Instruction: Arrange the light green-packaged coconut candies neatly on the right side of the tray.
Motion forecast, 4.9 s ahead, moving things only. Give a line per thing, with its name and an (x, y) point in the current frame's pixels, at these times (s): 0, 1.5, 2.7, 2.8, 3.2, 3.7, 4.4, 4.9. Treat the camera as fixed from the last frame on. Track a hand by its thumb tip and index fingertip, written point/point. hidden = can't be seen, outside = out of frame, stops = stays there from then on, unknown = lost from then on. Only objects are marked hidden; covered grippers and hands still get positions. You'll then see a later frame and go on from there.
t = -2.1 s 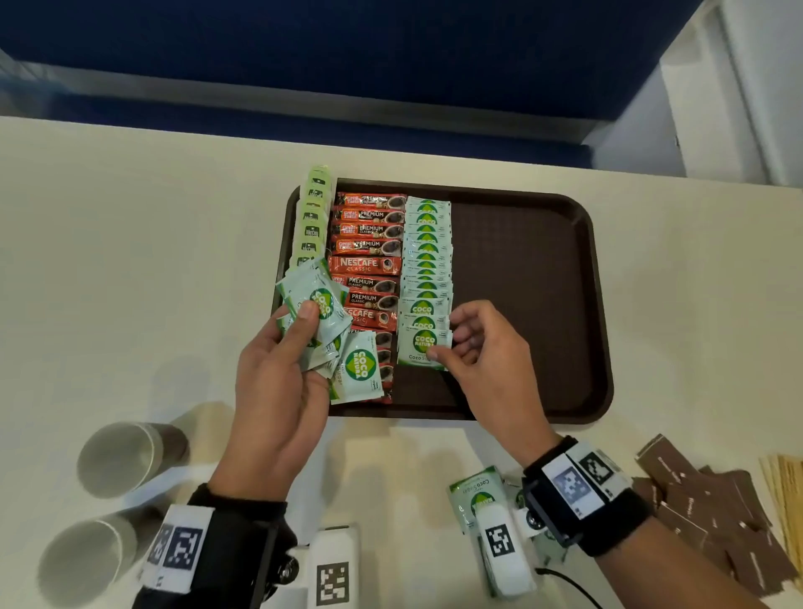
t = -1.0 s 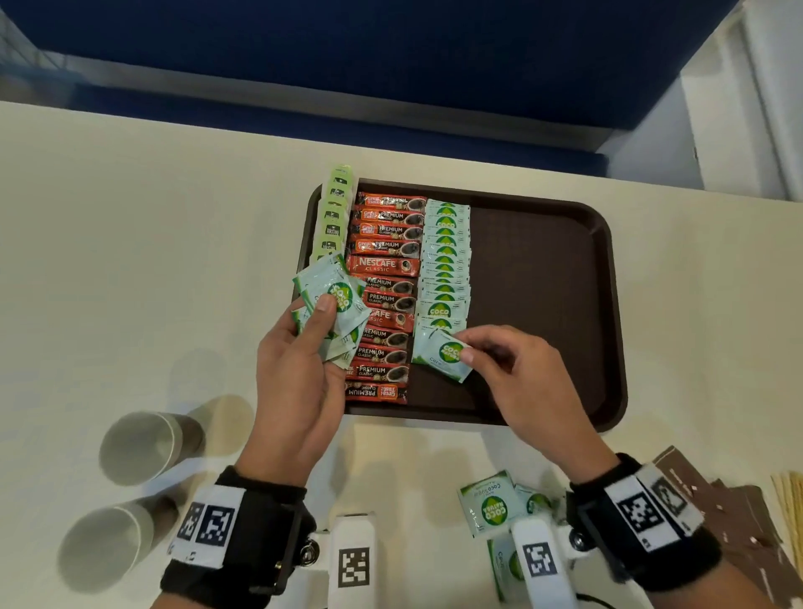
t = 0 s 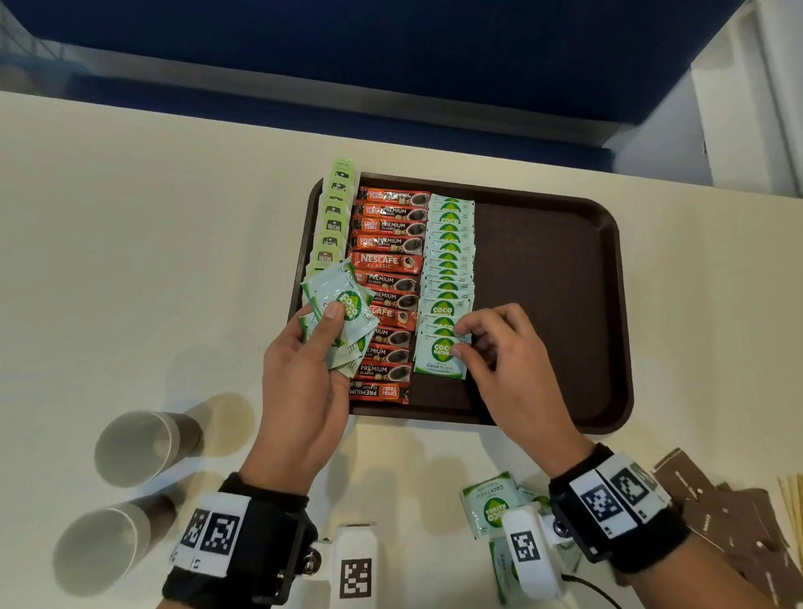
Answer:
bunch of light green coconut candy packets: (339, 316) (370, 326) (360, 334) (366, 337) (395, 346) (368, 341) (366, 343) (399, 353)
light green coconut candy packet: hidden (463, 310) (439, 364) (442, 373) (442, 373) (442, 373) hidden hidden
light green coconut candy packet: hidden hidden hidden hidden (413, 318) (451, 348) (440, 377) (443, 391)
left hand: (337, 310)/(346, 292) (370, 308)/(366, 294) (359, 316)/(356, 304) (365, 318)/(362, 305) (406, 330)/(397, 309) (358, 322)/(356, 310) (358, 324)/(356, 313) (403, 333)/(402, 319)
right hand: (456, 346)/(457, 333) (473, 311)/(462, 288) (452, 358)/(455, 332) (452, 348)/(458, 326) (431, 316)/(437, 316) (470, 341)/(461, 330) (451, 363)/(440, 350) (418, 341)/(434, 321)

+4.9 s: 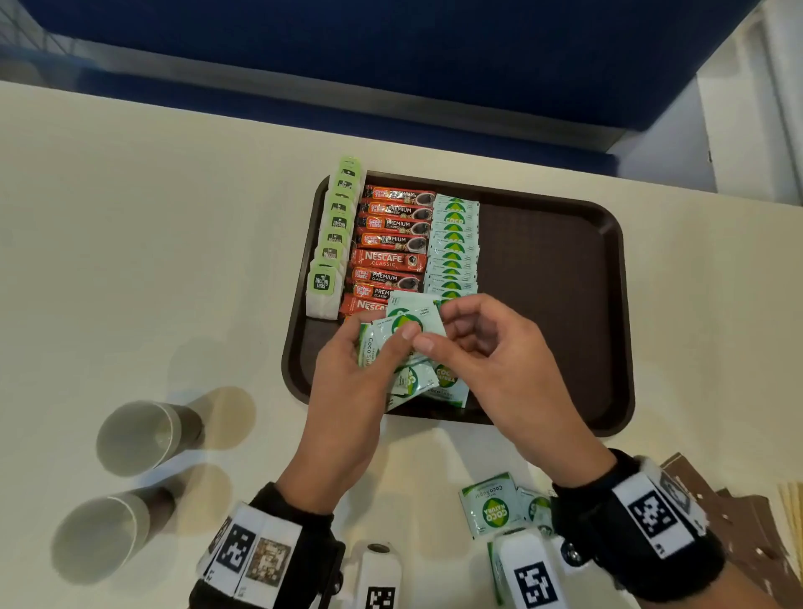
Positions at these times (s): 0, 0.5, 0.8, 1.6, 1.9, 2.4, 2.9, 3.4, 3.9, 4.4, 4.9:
bunch of light green coconut candy packets: (401, 349) (388, 346) (366, 340) (365, 337) (371, 331) (425, 281) (436, 240) (411, 220) (404, 208) (398, 216) (409, 206)
light green coconut candy packet: (405, 333) (427, 344) (453, 360) (442, 385) stops
light green coconut candy packet: hidden hidden hidden hidden hidden (452, 239) (501, 200) (494, 158) (464, 167) stops
left hand: (406, 329)/(405, 316) (403, 332)/(395, 322) (372, 317)/(371, 316) (371, 314)/(367, 309) (377, 308)/(374, 305) (441, 240)/(442, 244) (469, 209)/(468, 215) (429, 189)/(433, 192) (422, 181)/(425, 178) (418, 190)/(420, 188) (420, 168)/(422, 174)
right hand: (421, 337)/(437, 318) (441, 351)/(445, 320) (468, 370)/(475, 357) (458, 394)/(460, 373) (467, 379)/(479, 352) (482, 250)/(476, 245) (506, 219)/(501, 210) (519, 164)/(514, 160) (484, 165)/(482, 161) (488, 170)/(486, 163) (494, 179)/(497, 164)

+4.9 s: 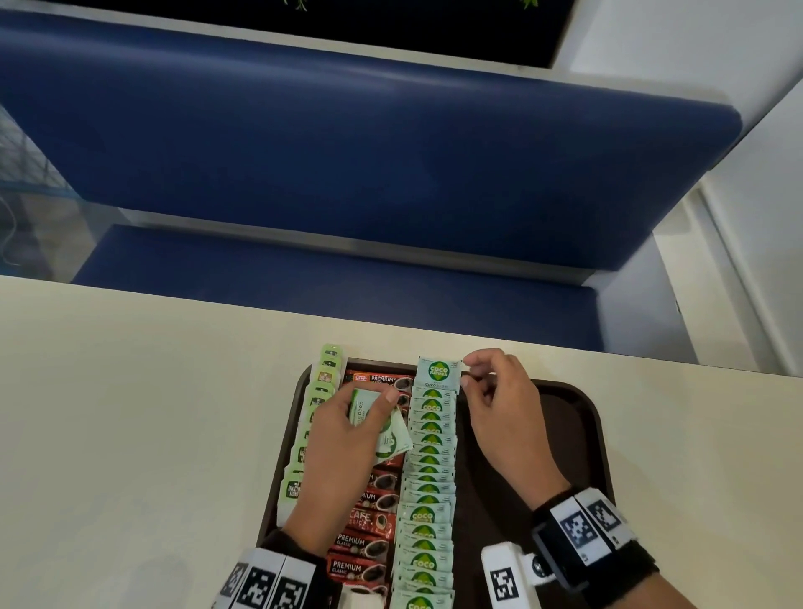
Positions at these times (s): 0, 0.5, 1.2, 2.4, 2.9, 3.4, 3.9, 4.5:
bunch of light green coconut candy packets: (380, 424) (378, 426) (385, 403) hidden hidden hidden hidden hidden
light green coconut candy packet: hidden hidden (412, 415) (432, 376) stops
light green coconut candy packet: hidden hidden hidden (359, 424) (357, 424) (358, 425) (366, 423) (418, 385)
left hand: (391, 386)/(394, 389) (392, 393)/(395, 396) (400, 375)/(404, 377) (384, 405)/(389, 408) (383, 404)/(388, 406) (383, 406)/(387, 408) (365, 407)/(389, 404) (405, 380)/(403, 371)
right hand: (466, 375)/(468, 363) (470, 381)/(472, 371) (409, 412)/(413, 401) (447, 370)/(435, 368) (446, 371)/(438, 364) (462, 369)/(461, 356) (470, 389)/(470, 371) (444, 395)/(441, 387)

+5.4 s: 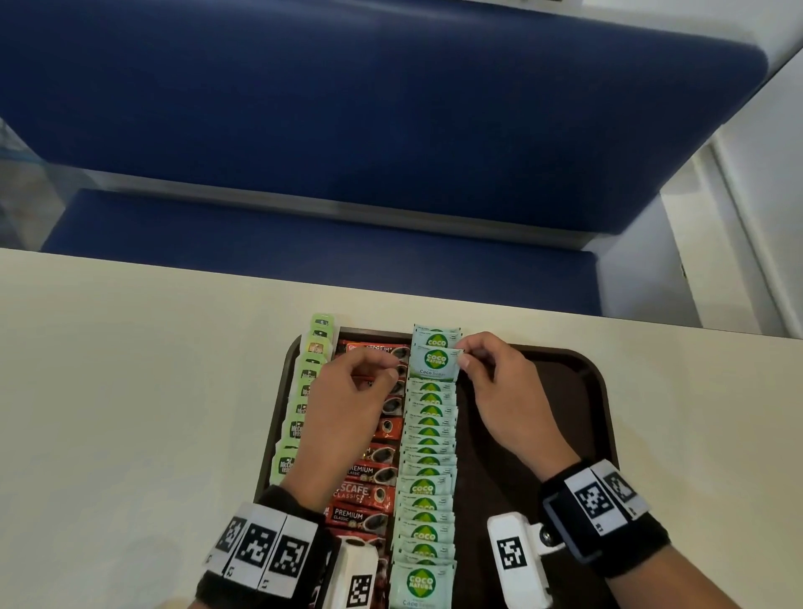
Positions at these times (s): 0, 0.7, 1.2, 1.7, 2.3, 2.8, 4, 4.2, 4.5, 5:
small pile of light green coconut candy packets: hidden hidden outside outside outside outside (419, 477) (401, 460) (385, 461) (348, 465)
light green coconut candy packet: hidden hidden hidden hidden hidden hidden hidden (427, 453) (441, 458) (467, 378)
left hand: (393, 367)/(399, 363) (387, 380)/(394, 377) (475, 492)/(485, 491) outside outside outside (437, 467)/(437, 404) (416, 443)/(410, 395) (414, 443)/(405, 402) (368, 441)/(353, 417)
right hand: (464, 356)/(457, 354) (461, 355)/(471, 342) (633, 457)/(634, 442) outside outside outside (445, 378)/(398, 412) (441, 432)/(421, 422) (453, 452)/(458, 425) (488, 379)/(481, 371)

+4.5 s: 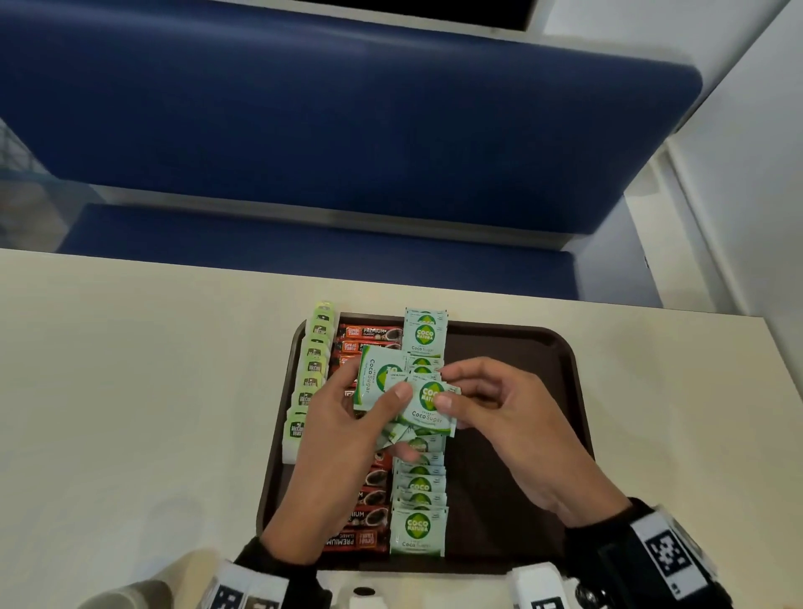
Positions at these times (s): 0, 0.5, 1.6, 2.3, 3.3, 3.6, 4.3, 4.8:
small pile of light green coconut candy packets: (384, 390) (354, 399) (335, 394) (349, 394) (329, 404) (328, 405) (370, 416) (368, 411)
light green coconut candy packet: (430, 403) (452, 347) (423, 348) (422, 344) hidden hidden hidden hidden
light green coconut candy packet: hidden (370, 402) (357, 399) (409, 383) (422, 357) (422, 357) (420, 352) (419, 348)
light green coconut candy packet: hidden hidden hidden hidden hidden hidden (383, 376) (410, 374)
left hand: (407, 390)/(399, 360) (369, 392)/(356, 372) (348, 391)/(336, 370) (371, 381)/(365, 370) (350, 393)/(343, 379) (350, 391)/(343, 377) (396, 393)/(396, 378) (388, 383)/(394, 379)
right hand: (440, 399)/(444, 378) (470, 347)/(464, 340) (443, 343)/(448, 330) (424, 385)/(414, 368) (437, 354)/(436, 339) (439, 354)/(443, 338) (399, 378)/(395, 363) (425, 375)/(418, 362)

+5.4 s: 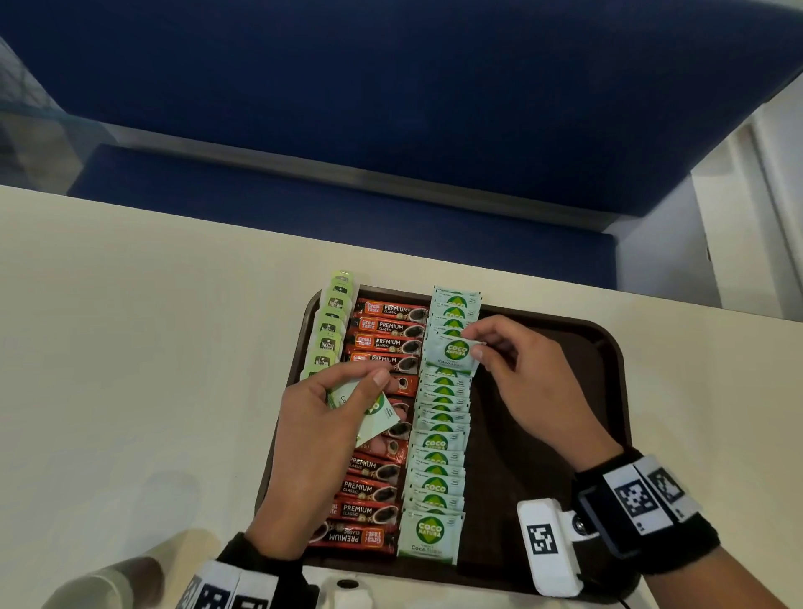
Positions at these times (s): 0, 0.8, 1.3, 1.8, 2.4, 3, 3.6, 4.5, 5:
small pile of light green coconut candy packets: (366, 409) (359, 411) (388, 395) hidden hidden hidden hidden hidden hidden
light green coconut candy packet: hidden hidden (422, 372) (460, 361) (450, 367) (447, 363) hidden hidden hidden
light green coconut candy packet: hidden hidden hidden (352, 379) (347, 390) (344, 397) (417, 387) (451, 371) (445, 374)
left hand: (383, 374)/(388, 366) (375, 373)/(380, 367) (415, 383)/(401, 336) (358, 370)/(351, 349) (352, 379)/(347, 358) (352, 385)/(347, 364) (395, 373)/(405, 366) (388, 392)/(384, 378) (385, 394)/(381, 379)
right hand: (475, 346)/(465, 339) (470, 351)/(469, 331) (439, 382)/(436, 368) (482, 361)/(472, 349) (470, 363)/(460, 350) (470, 363)/(467, 341) (437, 397)/(436, 387) (478, 366)/(474, 360) (471, 373)/(468, 362)

